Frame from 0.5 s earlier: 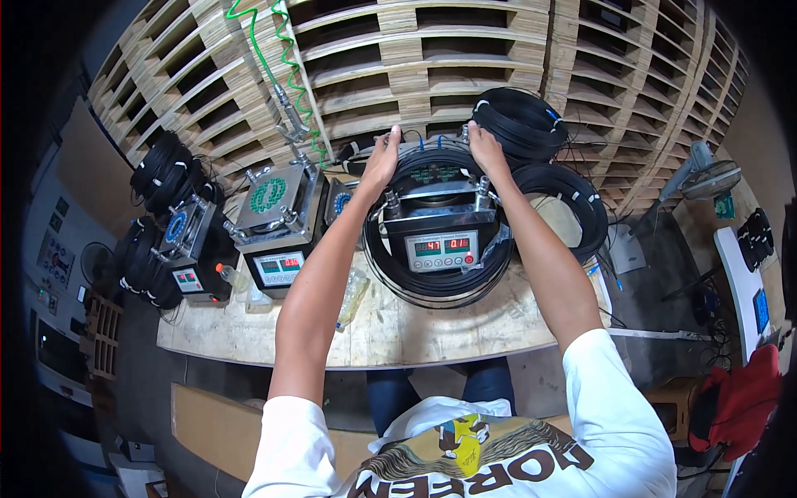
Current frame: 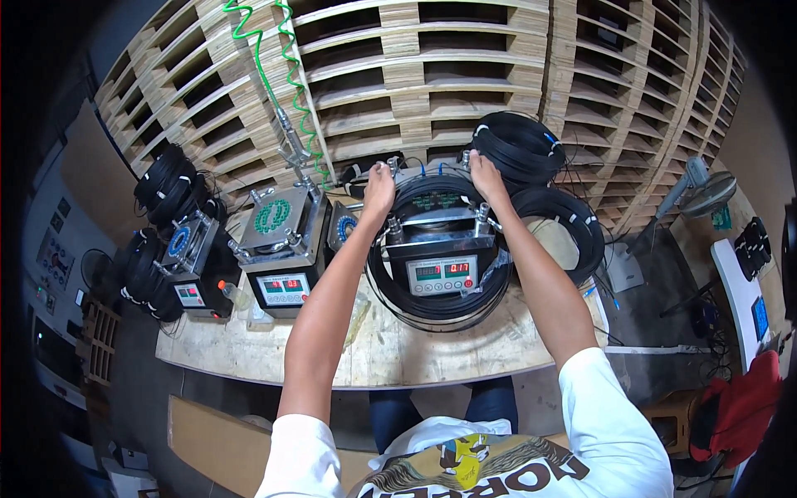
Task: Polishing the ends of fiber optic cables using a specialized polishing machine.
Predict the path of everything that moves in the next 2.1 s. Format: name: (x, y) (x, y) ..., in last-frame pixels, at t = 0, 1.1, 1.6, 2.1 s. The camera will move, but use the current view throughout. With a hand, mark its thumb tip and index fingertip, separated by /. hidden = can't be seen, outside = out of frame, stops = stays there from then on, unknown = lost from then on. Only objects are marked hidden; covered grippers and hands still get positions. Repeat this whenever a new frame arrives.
left hand: (382, 163)/(376, 164) (384, 171)/(386, 190) stops

